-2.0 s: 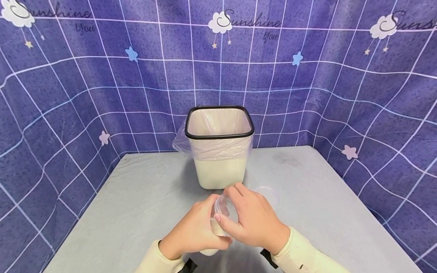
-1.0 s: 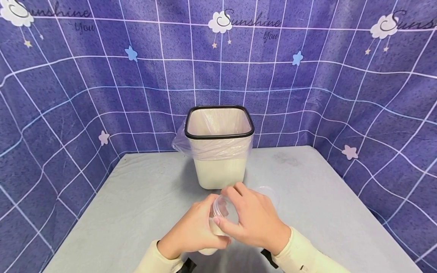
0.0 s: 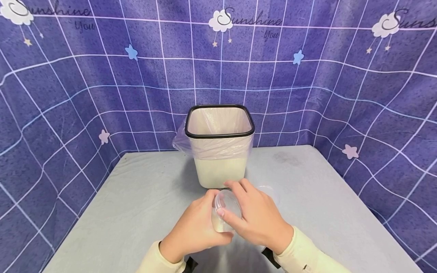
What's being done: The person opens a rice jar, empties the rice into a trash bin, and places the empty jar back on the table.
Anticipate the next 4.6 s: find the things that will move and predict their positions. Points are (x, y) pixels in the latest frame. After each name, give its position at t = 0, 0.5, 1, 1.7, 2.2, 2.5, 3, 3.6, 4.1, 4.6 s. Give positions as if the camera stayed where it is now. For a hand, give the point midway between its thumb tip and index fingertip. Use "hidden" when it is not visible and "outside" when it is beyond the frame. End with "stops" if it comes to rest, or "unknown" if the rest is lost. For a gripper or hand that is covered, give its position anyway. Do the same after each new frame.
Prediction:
clear plastic rice jar: (220, 218) (221, 217) (222, 217) (222, 219) (220, 220) (219, 223) (218, 226) (217, 228) (217, 226) (219, 221)
left hand: (223, 216) (221, 214) (220, 215) (223, 217) (224, 219) (224, 220) (225, 223) (224, 228) (224, 223) (222, 218)
right hand: (217, 198) (218, 198) (218, 199) (219, 202) (217, 204) (216, 207) (217, 209) (216, 211) (215, 207) (218, 202)

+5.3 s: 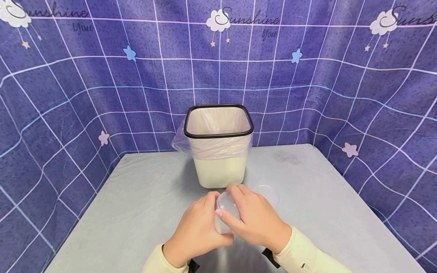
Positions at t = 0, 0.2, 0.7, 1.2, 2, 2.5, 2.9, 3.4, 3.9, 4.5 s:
clear plastic rice jar: (221, 219) (221, 220) (219, 224) (217, 227) (220, 222) (221, 220) (221, 221) (221, 221) (218, 225) (216, 230)
left hand: (222, 217) (223, 218) (224, 220) (224, 224) (223, 219) (220, 219) (219, 219) (220, 220) (222, 222) (223, 227)

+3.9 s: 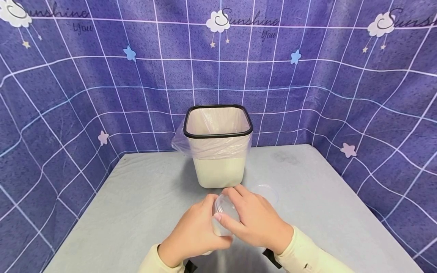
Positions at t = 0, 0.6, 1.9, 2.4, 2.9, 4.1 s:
clear plastic rice jar: (218, 224) (215, 229) (214, 233) (213, 236) (214, 229) (215, 224)
clear round jar lid: (229, 209) (227, 213) (228, 217) (228, 221) (228, 215) (227, 212)
left hand: (221, 221) (223, 226) (222, 230) (222, 233) (219, 228) (217, 221)
right hand: (215, 207) (213, 211) (213, 215) (213, 219) (212, 210) (213, 207)

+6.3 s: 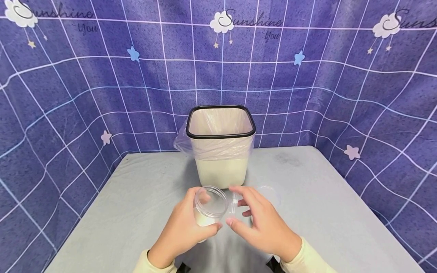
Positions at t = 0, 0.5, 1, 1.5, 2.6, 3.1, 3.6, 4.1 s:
clear plastic rice jar: (208, 211) (203, 209) (200, 208) (197, 207) (197, 209) (198, 210) (198, 208) (194, 205)
clear round jar lid: (236, 206) (232, 216) (233, 223) (231, 228) (234, 227) (238, 222) stops
left hand: (207, 209) (203, 205) (202, 204) (200, 203) (198, 204) (200, 206) (199, 204) (196, 200)
right hand: (224, 204) (223, 216) (225, 231) (224, 230) (229, 224) (233, 221) stops

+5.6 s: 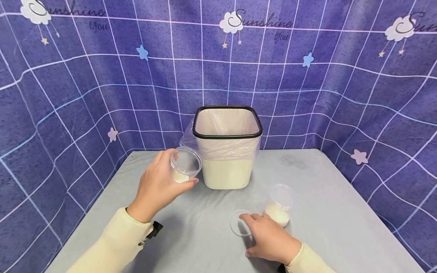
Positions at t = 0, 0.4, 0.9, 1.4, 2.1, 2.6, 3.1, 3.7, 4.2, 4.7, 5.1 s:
clear plastic rice jar: (182, 166) (181, 160) (178, 152) (175, 141) (170, 126) (170, 116) (176, 108) (181, 105) (184, 105) (189, 105) (191, 108)
left hand: (182, 167) (181, 161) (177, 154) (173, 142) (167, 129) (167, 119) (174, 113) (179, 109) (182, 110) (185, 109) (188, 111)

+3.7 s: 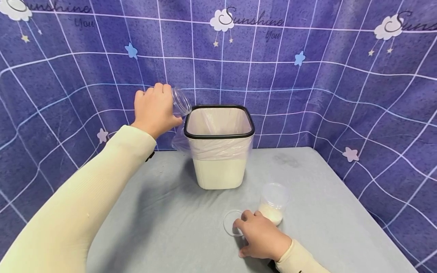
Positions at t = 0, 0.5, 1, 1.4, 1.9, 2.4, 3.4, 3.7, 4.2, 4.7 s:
clear plastic rice jar: (171, 105) (175, 105) (179, 105) (181, 107) (183, 106) (184, 107) (187, 109) (188, 109) (188, 108) (189, 106)
left hand: (169, 108) (173, 110) (176, 109) (179, 111) (178, 108) (180, 109) (183, 109) (183, 109) (183, 108) (184, 104)

